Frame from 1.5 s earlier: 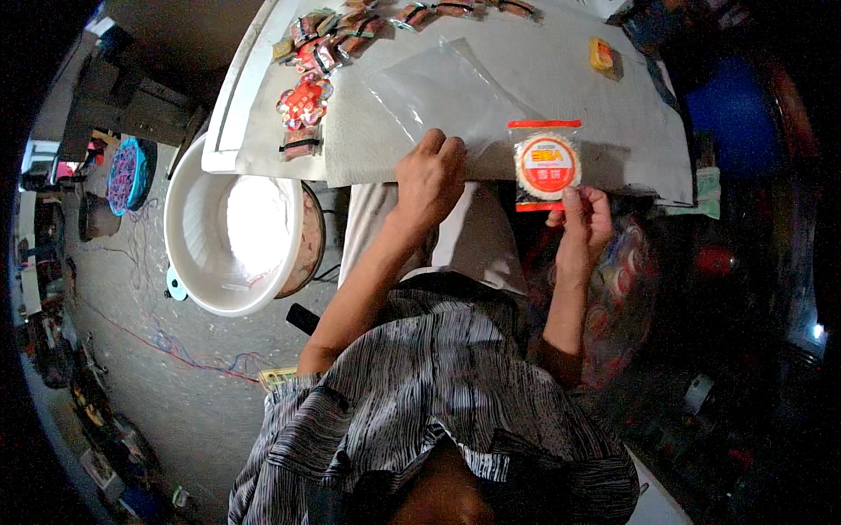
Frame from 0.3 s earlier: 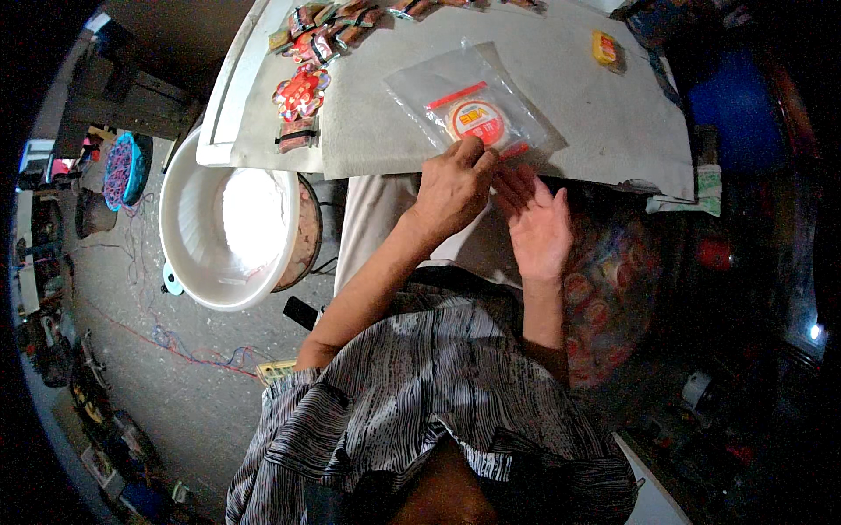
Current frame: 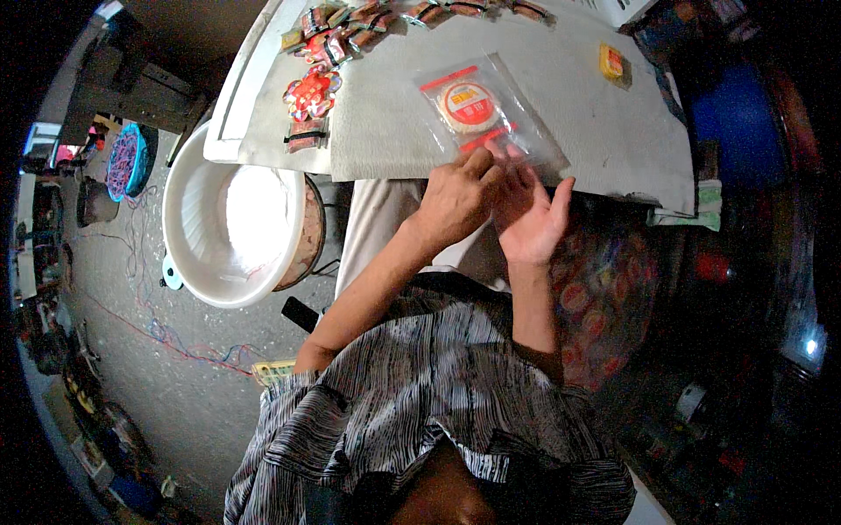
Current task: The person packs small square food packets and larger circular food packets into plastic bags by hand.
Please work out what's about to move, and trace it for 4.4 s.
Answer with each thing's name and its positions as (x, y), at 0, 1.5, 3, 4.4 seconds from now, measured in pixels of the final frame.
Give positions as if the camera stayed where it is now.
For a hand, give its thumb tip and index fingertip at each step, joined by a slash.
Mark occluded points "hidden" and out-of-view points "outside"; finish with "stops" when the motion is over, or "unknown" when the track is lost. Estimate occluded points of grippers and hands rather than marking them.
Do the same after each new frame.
clear plastic zip bag: (486, 118) (472, 101) (487, 110) (494, 132)
round rice cracker packet with red edges: (468, 108) (454, 83) (456, 86) (467, 107)
round rice cracker packet with red edges: hidden outside (547, 205) (517, 154)
left hand: (493, 191)/(500, 172) (485, 179)/(473, 136) (488, 178)/(481, 175) (512, 214)/(517, 199)
right hand: (573, 178)/(514, 146) outside/(545, 1) (583, 225)/(582, 227) (531, 195)/(524, 194)

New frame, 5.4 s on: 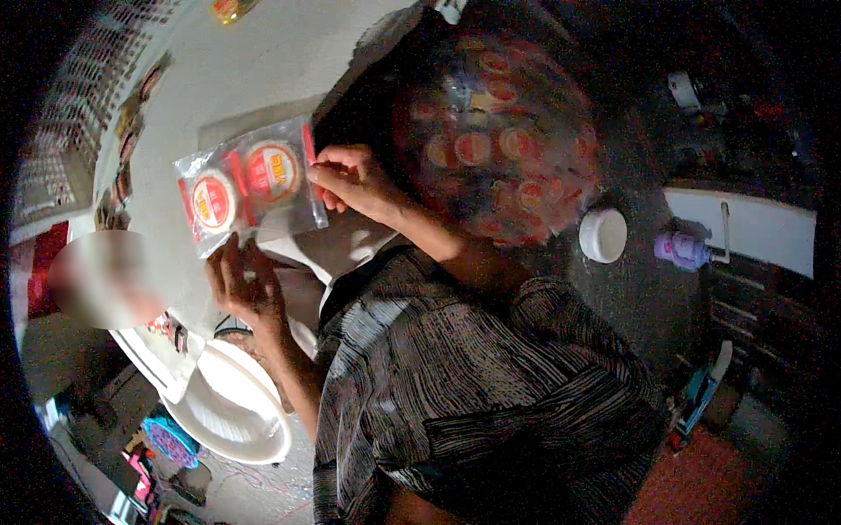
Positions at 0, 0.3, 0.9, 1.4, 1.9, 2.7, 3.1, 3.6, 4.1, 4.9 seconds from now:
clear plastic zip bag: (250, 186) (391, 87) (589, 125) (575, 165) (571, 162) hidden hidden hidden hidden hidden
round rice cracker packet with red edges: (214, 201) (354, 71) (594, 106) hidden hidden hidden hidden hidden hidden hidden
round rice cracker packet with red edges: (272, 172) (424, 90) (593, 138) hidden hidden hidden hidden hidden hidden hidden
clear plastic zip bag: hidden hidden hidden hidden hidden hidden hidden hidden (260, 353) (189, 357)
left hand: (247, 249)/(237, 234) (250, 233)/(243, 221) (267, 215)/(264, 205) (274, 221)/(269, 207) (287, 219)/(284, 209) (323, 239)/(307, 226) (283, 278)/(268, 276) (240, 361)/(238, 369) (241, 361)/(242, 362) (192, 336)/(198, 333)
right hand: (308, 174)/(311, 184) (453, 118)/(442, 122) (591, 157)/(584, 154) (541, 152)/(534, 150) (530, 143)/(524, 142) (527, 144)/(526, 138) (479, 102)/(481, 93) (423, 85)/(415, 77) (409, 95)/(404, 85) (276, 314)/(236, 272)

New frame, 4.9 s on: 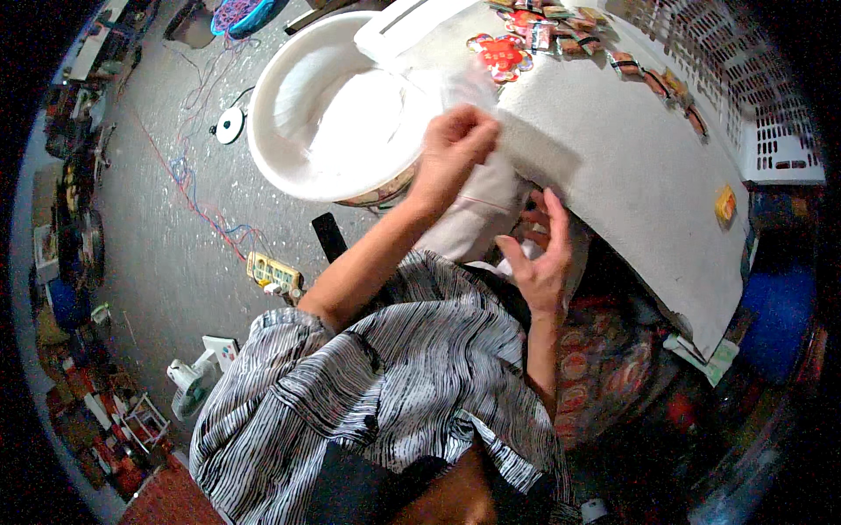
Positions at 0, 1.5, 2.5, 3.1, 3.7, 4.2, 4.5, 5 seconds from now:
clear plastic zip bag: (463, 105) (588, 159) (612, 158) (625, 151) (625, 154) (629, 156) (628, 155) (636, 177)
small square yellow snack packet: (694, 121) (694, 121) (694, 121) (694, 121) (688, 112) (700, 138) (673, 205) (628, 229)
left hand: (496, 125)/(496, 132) (578, 217)/(575, 208) (586, 211)/(596, 204) (576, 185)/(579, 181) (574, 193)/(580, 186) (578, 189)/(578, 183) (576, 184)/(583, 177) (587, 199)/(594, 191)
right hand: (503, 234)/(546, 194) (590, 221)/(585, 212) (619, 217)/(646, 214) (630, 214)/(651, 201) (678, 107)/(698, 99) (707, 142)/(699, 140) (676, 219)/(678, 210) (621, 247)/(633, 236)

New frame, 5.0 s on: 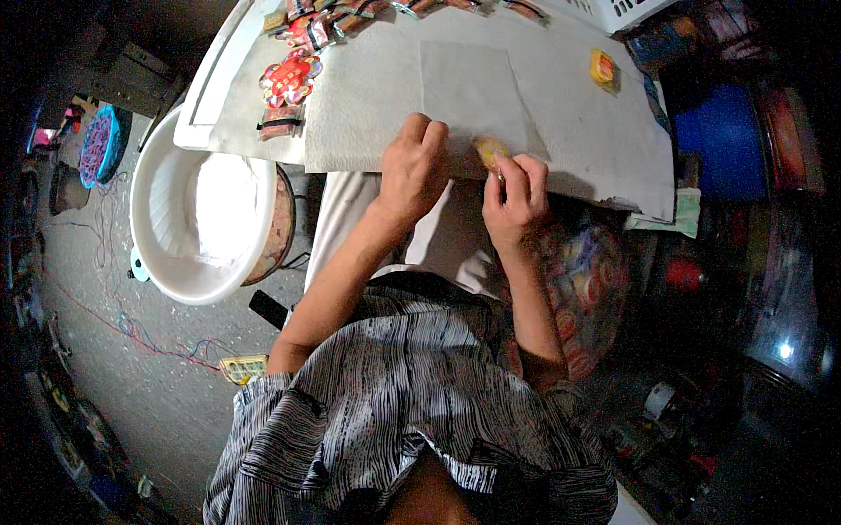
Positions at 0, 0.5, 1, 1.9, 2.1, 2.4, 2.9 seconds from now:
small square yellow snack packet: (491, 152) (482, 117) (475, 95) stops
small square yellow snack packet: (526, 9) (526, 9) (526, 9) (521, 13) (543, 26) (552, 67) (504, 176)
left hand: (438, 150)/(437, 140) (448, 154)/(446, 145) (444, 153)/(444, 145) (445, 165)/(447, 148) (447, 166)/(450, 148) (445, 160)/(446, 146) (445, 155)/(451, 143)
right hand: (498, 173)/(500, 156) (482, 175)/(484, 153) (484, 152)/(487, 143) (520, 17)/(529, 4) (547, 25)/(543, 27) (570, 68)/(555, 67) (529, 171)/(519, 170)

